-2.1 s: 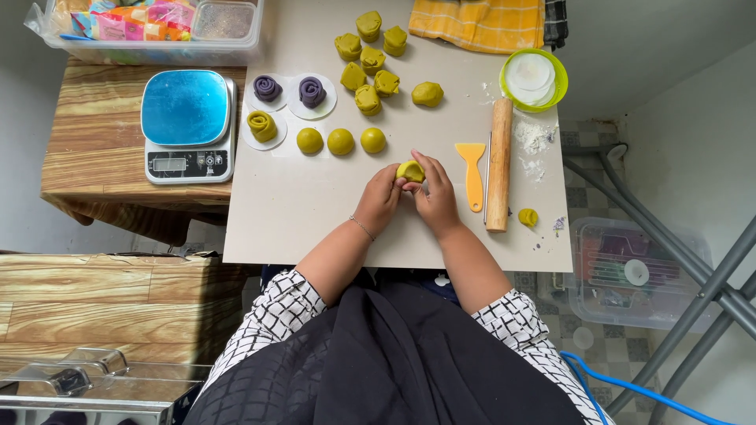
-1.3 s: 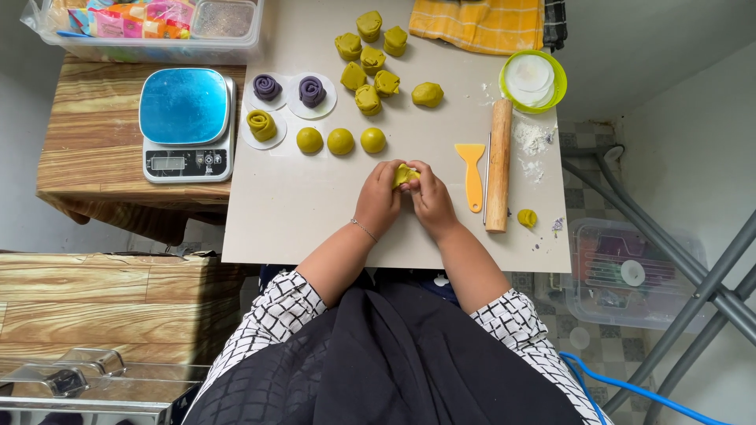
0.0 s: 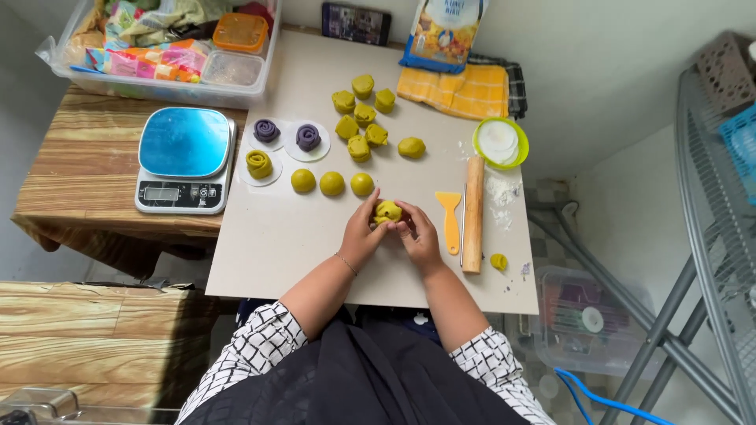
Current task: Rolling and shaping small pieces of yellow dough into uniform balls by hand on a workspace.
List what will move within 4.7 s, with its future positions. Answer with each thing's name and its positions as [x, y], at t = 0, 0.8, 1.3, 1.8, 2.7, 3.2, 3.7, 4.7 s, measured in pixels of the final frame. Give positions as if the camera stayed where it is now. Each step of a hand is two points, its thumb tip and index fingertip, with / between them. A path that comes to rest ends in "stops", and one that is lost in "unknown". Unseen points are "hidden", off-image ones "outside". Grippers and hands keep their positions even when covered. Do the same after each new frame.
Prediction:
left hand: [392, 223]/[379, 189] [388, 219]/[389, 217] [389, 216]/[391, 219] [390, 224]/[388, 196] [388, 219]/[387, 207] stops
right hand: [398, 222]/[396, 201] [381, 237]/[388, 207] [390, 228]/[395, 218] [398, 223]/[399, 200] [510, 249]/[476, 277] [505, 268]/[458, 265] [506, 308]/[455, 282] [415, 218]/[414, 185]

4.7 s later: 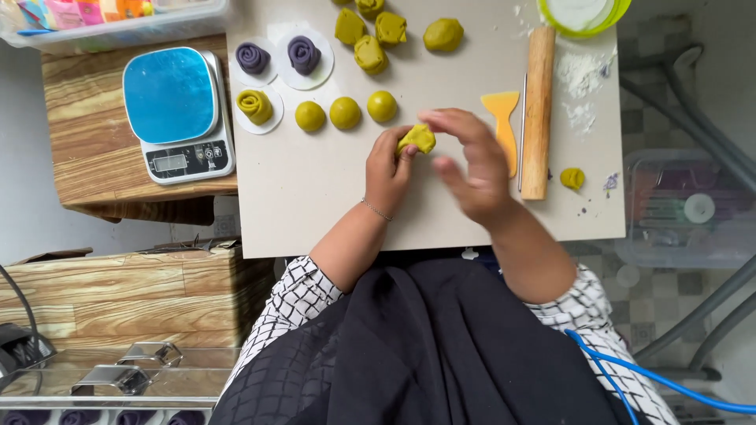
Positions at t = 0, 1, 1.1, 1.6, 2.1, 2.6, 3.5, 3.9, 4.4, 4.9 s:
yellow dough piece: [417, 139] [424, 147] [424, 144] [436, 143] [429, 150] [416, 147] [429, 148] [428, 151] [417, 148] [433, 151]
left hand: [414, 143]/[414, 130] [421, 152]/[419, 122] [417, 152]/[411, 117] [419, 182]/[430, 126] [433, 167]/[430, 126] [416, 157]/[413, 130] [421, 156]/[418, 121] [440, 170]/[421, 125] [408, 148]/[410, 142] [443, 168]/[425, 124]
right hand: [439, 169]/[434, 117] [428, 148]/[421, 143] [431, 148]/[423, 124] [426, 168]/[428, 107] [428, 151]/[427, 159] [419, 164]/[418, 126] [428, 151]/[425, 134] [446, 139]/[436, 133] [418, 163]/[418, 134] [448, 131]/[443, 142]

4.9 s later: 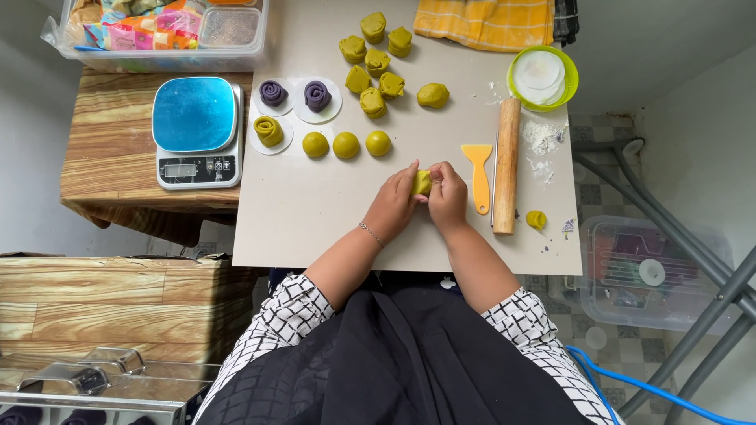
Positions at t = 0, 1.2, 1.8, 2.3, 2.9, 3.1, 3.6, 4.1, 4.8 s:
yellow dough piece: [422, 183] [405, 180] [431, 164] [419, 179] [404, 178] [411, 180] [413, 180] [405, 180] [419, 179]
left hand: [429, 199]/[417, 160] [404, 183]/[400, 174] [425, 211]/[422, 160] [421, 194]/[421, 161] [402, 181]/[393, 178] [411, 182]/[402, 183] [425, 196]/[412, 157] [403, 178]/[398, 177] [426, 195]/[422, 160]
right hand: [436, 167]/[431, 176] [416, 177]/[409, 181] [425, 183]/[422, 153] [422, 180]/[423, 193] [404, 191]/[404, 163] [419, 178]/[414, 173] [425, 175]/[421, 164] [401, 190]/[404, 162] [426, 173]/[416, 176]

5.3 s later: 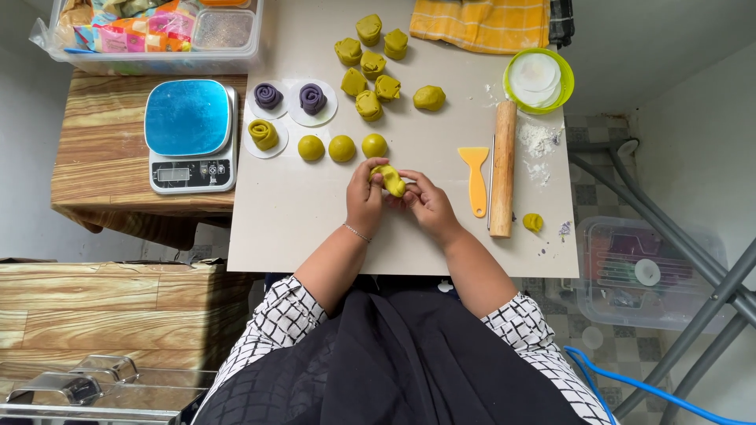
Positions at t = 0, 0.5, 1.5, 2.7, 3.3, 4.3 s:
yellow dough piece: [390, 179] [407, 183] [385, 184] [408, 181] [429, 188] hidden
left hand: [377, 173]/[385, 161] [412, 190]/[408, 158] [405, 180]/[396, 170] [394, 188]/[414, 162] [404, 185]/[411, 172] [414, 187]/[416, 206]
right hand: [404, 194]/[398, 171] [404, 194]/[411, 159] [407, 188]/[419, 162] [407, 187]/[411, 153] [429, 171]/[420, 175] [426, 193]/[428, 141]

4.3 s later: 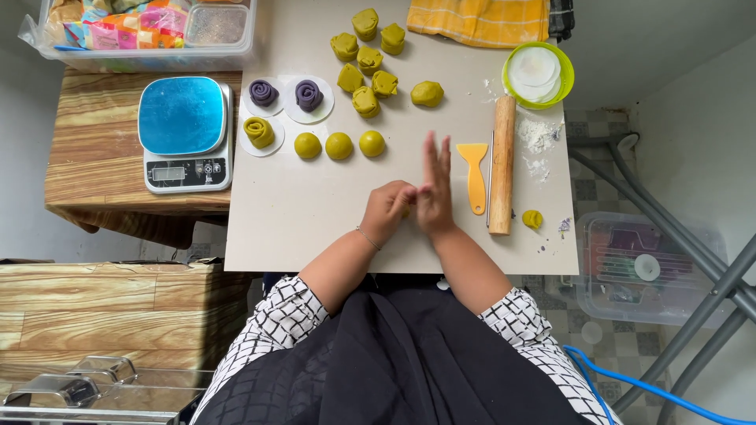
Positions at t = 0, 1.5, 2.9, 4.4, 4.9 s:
yellow dough piece: hidden [432, 190] [440, 186] [434, 203] [435, 169]
left hand: [414, 186]/[416, 205] [407, 185]/[414, 184] [411, 191]/[411, 193] stops
right hand: [425, 192]/[427, 139] [411, 179]/[410, 195] [419, 171]/[419, 183] [440, 163]/[431, 198] [417, 166]/[433, 152]

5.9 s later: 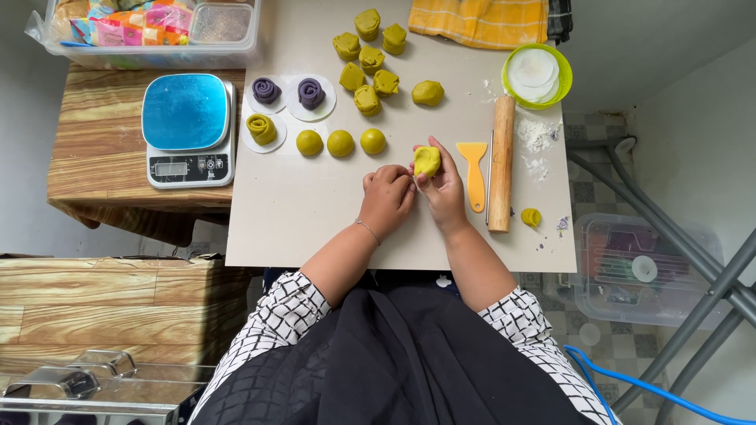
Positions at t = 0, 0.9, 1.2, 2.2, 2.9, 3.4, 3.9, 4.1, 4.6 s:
yellow dough piece: [426, 162] [432, 167] [443, 172] [435, 175] [426, 204] [416, 198] [417, 204] [417, 207] [418, 212]
left hand: [411, 187]/[411, 188] [411, 187]/[411, 190] [412, 187]/[412, 190] [409, 185]/[410, 190] [356, 191]/[358, 187] [356, 202]/[345, 179] stops
right hand: [418, 175]/[432, 141] [444, 161]/[433, 142] [429, 166]/[431, 162] [423, 171]/[425, 161] [479, 167]/[467, 154] [408, 213]/[402, 199] [408, 231]/[401, 213] [406, 196]/[411, 181] [407, 223]/[409, 195]

